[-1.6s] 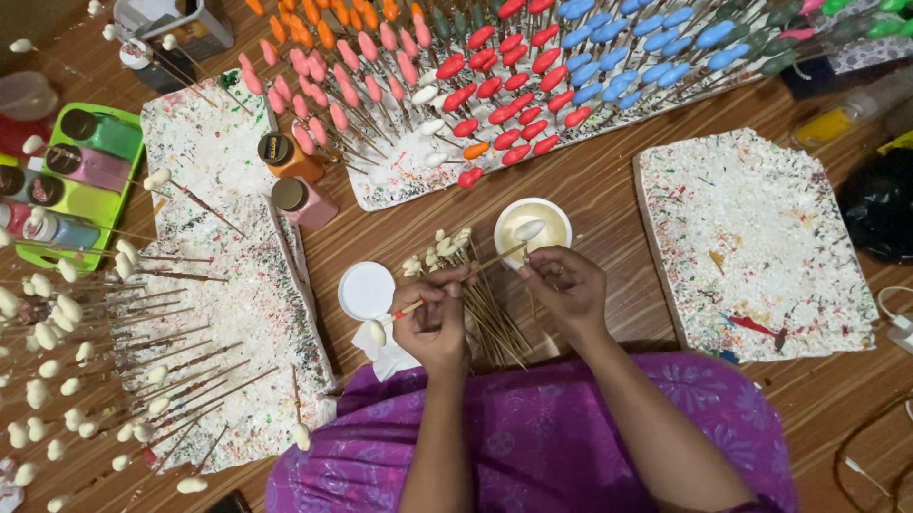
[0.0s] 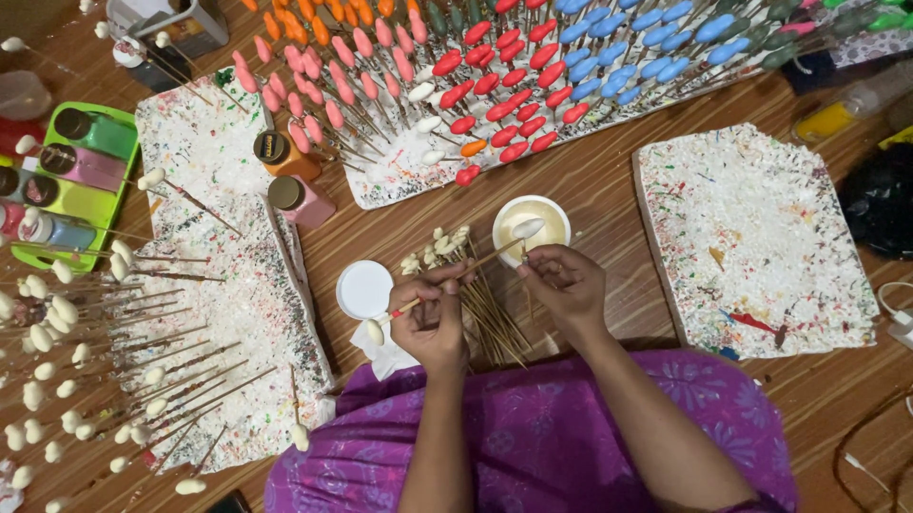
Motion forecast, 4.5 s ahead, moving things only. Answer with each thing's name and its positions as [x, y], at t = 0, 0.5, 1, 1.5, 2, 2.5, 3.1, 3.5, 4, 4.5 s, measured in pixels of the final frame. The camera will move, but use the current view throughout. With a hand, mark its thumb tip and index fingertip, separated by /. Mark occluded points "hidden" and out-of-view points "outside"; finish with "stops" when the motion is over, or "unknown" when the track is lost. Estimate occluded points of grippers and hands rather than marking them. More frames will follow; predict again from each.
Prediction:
wooden stick with white oval tip: [525, 262] [526, 262] [527, 262] [527, 259] [530, 258] [544, 264] [536, 269] stops
red-marked wooden stick with cream oval tip: [447, 282] [447, 282] [435, 283] [445, 274] [436, 268] [439, 265] [453, 268] stops
left hand: [450, 280]/[431, 296] [450, 279]/[431, 295] [436, 281]/[419, 296] [445, 272]/[427, 286] [429, 271]/[410, 285] [436, 271]/[418, 282] [458, 270]/[441, 281] stops
right hand: [523, 272]/[531, 260] [523, 273]/[534, 260] [524, 270]/[533, 258] [525, 266]/[533, 254] [528, 262]/[538, 254] [550, 249]/[535, 247] [542, 257]/[530, 258] stops

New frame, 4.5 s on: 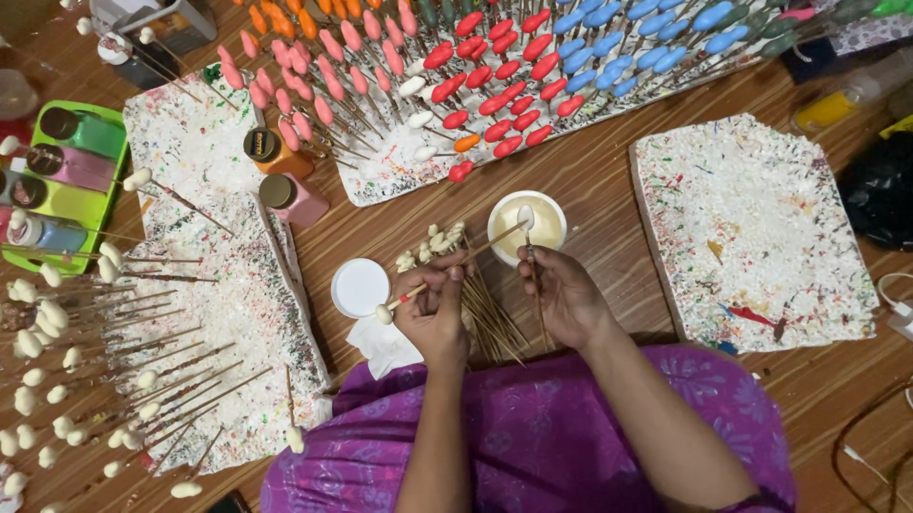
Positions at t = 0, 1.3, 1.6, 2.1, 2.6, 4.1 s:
wooden stick with white oval tip: [534, 266] [533, 267] [532, 268] [531, 268] [535, 267] [480, 254]
red-marked wooden stick with cream oval tip: [451, 265] [453, 267] [447, 268] [449, 265] [429, 272] [509, 295]
left hand: [455, 268]/[438, 279] [458, 269]/[442, 282] [447, 270]/[431, 285] [448, 270]/[433, 283] [431, 269]/[415, 282] [493, 269]/[486, 259]
right hand: [538, 252]/[524, 254] [535, 252]/[522, 254] [535, 252]/[522, 254] [535, 253]/[522, 255] [541, 251]/[527, 252] [492, 313]/[494, 298]

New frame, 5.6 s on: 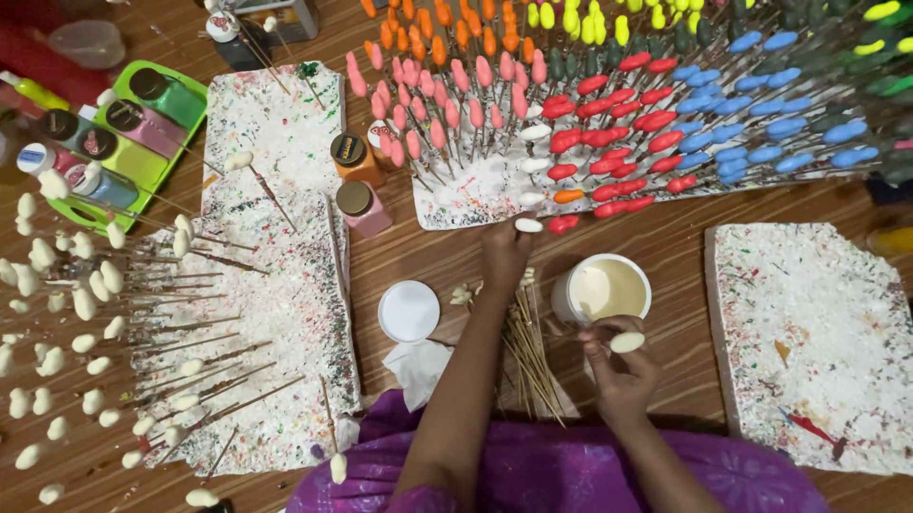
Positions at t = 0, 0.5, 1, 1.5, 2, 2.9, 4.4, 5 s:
red-marked wooden stick with cream oval tip: [596, 338] [598, 342] [599, 344] [600, 344] [601, 346] [617, 338] hidden hidden
left hand: [525, 236]/[531, 217] [527, 233]/[523, 235] [531, 235]/[532, 220] [527, 236]/[534, 225] [530, 234]/[526, 236] [501, 232]/[501, 231] [598, 269]/[599, 283] [595, 269]/[598, 277]
right hand: [582, 342]/[583, 339] [581, 348]/[583, 345] [583, 349]/[584, 344] [583, 352]/[584, 345] [584, 353]/[585, 347] [601, 349]/[606, 354] [582, 331]/[627, 264] [586, 330]/[625, 264]

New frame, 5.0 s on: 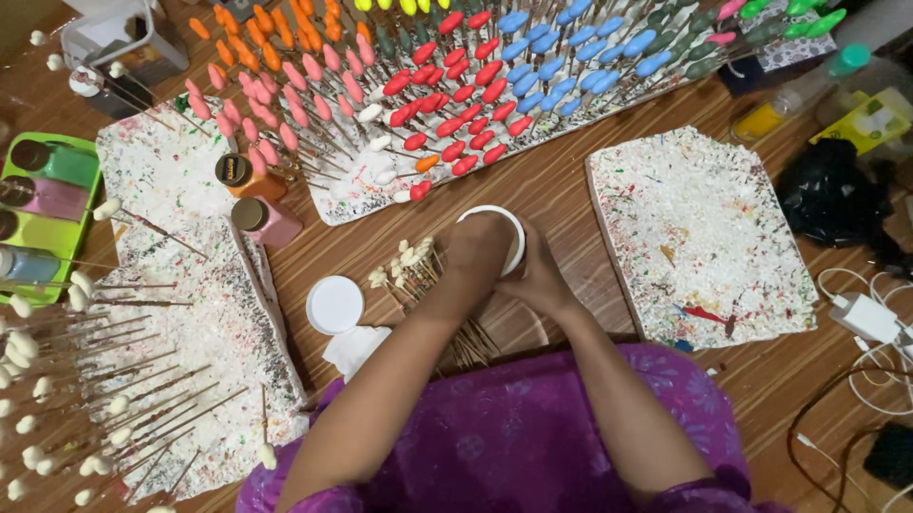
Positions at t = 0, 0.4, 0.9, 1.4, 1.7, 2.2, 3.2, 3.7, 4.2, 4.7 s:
left hand: [489, 229]/[494, 236] [453, 295]/[454, 277] [463, 310]/[464, 286] [469, 316]/[472, 295] stops

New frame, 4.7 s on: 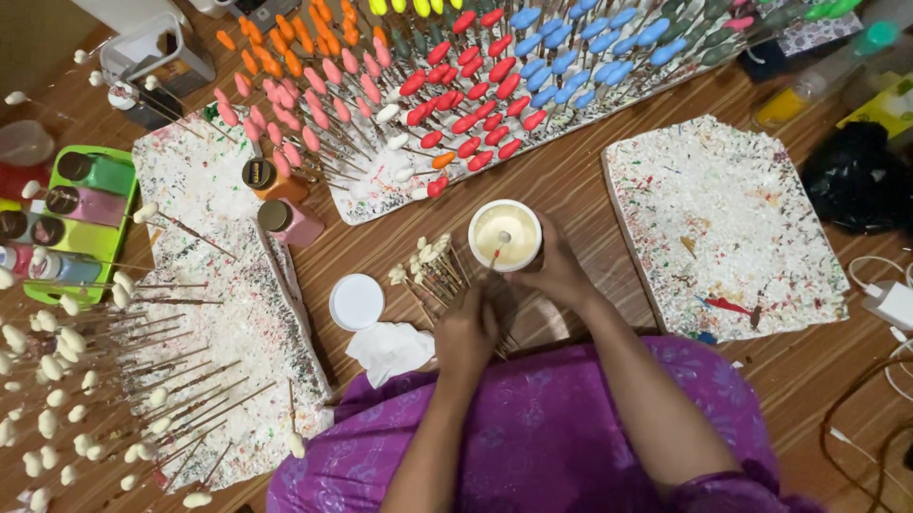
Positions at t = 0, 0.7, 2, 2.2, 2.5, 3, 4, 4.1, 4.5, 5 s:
right hand: [502, 281]/[530, 215] [503, 279]/[531, 213] [504, 281]/[532, 215] [505, 280]/[532, 214] [503, 281]/[531, 215] [504, 279]/[531, 213] [510, 278]/[532, 213] [515, 276]/[533, 214] [555, 249]/[546, 219] [500, 264]/[503, 264]

